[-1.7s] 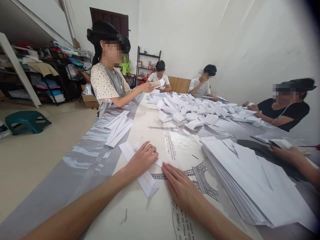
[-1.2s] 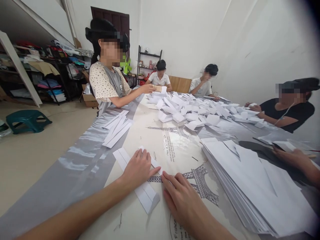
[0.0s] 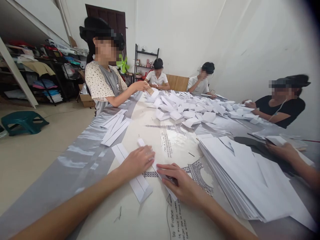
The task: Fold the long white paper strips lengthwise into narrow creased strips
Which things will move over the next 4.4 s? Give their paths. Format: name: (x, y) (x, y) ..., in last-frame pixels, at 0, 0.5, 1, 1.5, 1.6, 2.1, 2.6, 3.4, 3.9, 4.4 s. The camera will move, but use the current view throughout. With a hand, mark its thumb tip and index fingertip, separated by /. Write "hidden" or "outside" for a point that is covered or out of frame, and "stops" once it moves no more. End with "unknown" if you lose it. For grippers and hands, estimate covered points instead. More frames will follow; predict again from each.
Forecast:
left hand: (153, 159)/(154, 155) (156, 162)/(153, 150) (159, 167)/(152, 150) (162, 169)/(152, 150) (162, 169)/(152, 149) (162, 170)/(154, 156) (168, 180)/(153, 155) (160, 169)/(155, 154) (160, 163)/(153, 156) (153, 154)/(149, 142)
right hand: (164, 179)/(155, 174) (167, 178)/(161, 169) (169, 180)/(167, 171) (171, 180)/(166, 172) (171, 180)/(166, 173) (171, 181)/(171, 175) (176, 186)/(165, 181) (174, 191)/(160, 181) (175, 195)/(160, 181) (176, 191)/(161, 182)

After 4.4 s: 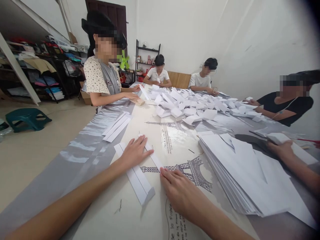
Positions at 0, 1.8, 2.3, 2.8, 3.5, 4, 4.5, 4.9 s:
narrow folded white paper strip: (157, 161) (157, 163) (156, 160) (154, 157) (157, 156) (163, 152) (165, 154) (146, 175)
left hand: (153, 151)/(149, 139) (144, 145)/(143, 134) (145, 146)/(144, 134) (145, 147)/(152, 142) (148, 150)/(153, 149) (148, 149)/(153, 148) (147, 147)/(153, 147) (137, 161)/(149, 161)

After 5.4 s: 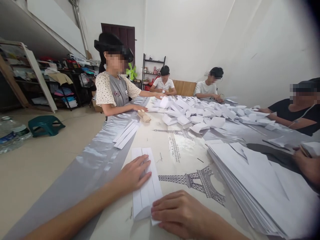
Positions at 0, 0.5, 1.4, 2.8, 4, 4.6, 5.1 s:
right hand: (161, 226)/(151, 222) (160, 222)/(150, 216) (158, 208)/(157, 212) (155, 214)/(154, 211) (158, 214)/(157, 217) outside/(152, 211) (161, 212)/(160, 218)

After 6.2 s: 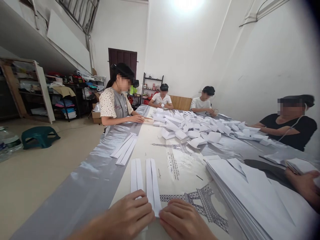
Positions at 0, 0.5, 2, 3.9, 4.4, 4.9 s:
narrow folded white paper strip: (153, 185) (156, 189) (158, 191) (113, 156) (119, 151) hidden
left hand: (152, 216)/(151, 220) (153, 223)/(149, 228) (144, 188)/(154, 178) (117, 164)/(118, 165) (127, 167)/(129, 160) (141, 189)/(144, 172)
right hand: (163, 217)/(162, 224) (165, 221)/(168, 233) (176, 218)/(168, 215) unknown

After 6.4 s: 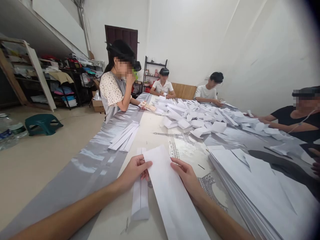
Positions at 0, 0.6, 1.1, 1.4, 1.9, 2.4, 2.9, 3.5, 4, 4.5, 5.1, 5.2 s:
long wide white paper strip: (170, 192) (165, 195) (164, 194) (164, 193) (163, 195) (163, 195) (161, 196) (165, 196) (161, 191) (155, 182) (151, 173) (150, 172)
left hand: (154, 162)/(152, 166) (153, 161)/(151, 167) (154, 162)/(151, 172) (153, 161)/(151, 172) (150, 158)/(147, 171) (149, 156)/(145, 171) (152, 159)/(147, 173) (157, 169)/(146, 177) (157, 172)/(145, 181) (155, 171)/(145, 178) stops
right hand: (172, 163)/(166, 159) (164, 171)/(152, 181) (157, 176)/(153, 185) (160, 173)/(153, 182) (160, 175)/(152, 189) (158, 175)/(155, 188) (155, 180)/(159, 196) (160, 174)/(161, 190) (160, 174)/(159, 189) (159, 176)/(161, 192) stops

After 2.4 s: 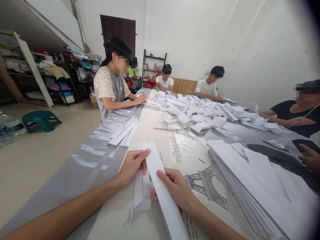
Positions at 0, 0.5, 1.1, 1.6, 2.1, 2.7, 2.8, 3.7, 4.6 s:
long wide white paper strip: (164, 187) (162, 189) (165, 189) (162, 183) (156, 175) (152, 166) (151, 166) (142, 155) (142, 151)
left hand: (150, 150)/(145, 165) (152, 153)/(148, 167) (158, 163)/(147, 171) (158, 166)/(146, 174) (156, 165)/(146, 172) (158, 166)/(148, 173) (157, 164)/(147, 171) (150, 153)/(145, 154) (153, 155)/(149, 158)
right hand: (159, 169)/(156, 181) (156, 173)/(159, 188) (160, 168)/(162, 183) (161, 167)/(159, 182) (159, 169)/(162, 185) (159, 169)/(163, 185) (159, 169)/(163, 185) (158, 171)/(165, 190) (156, 182)/(163, 202)

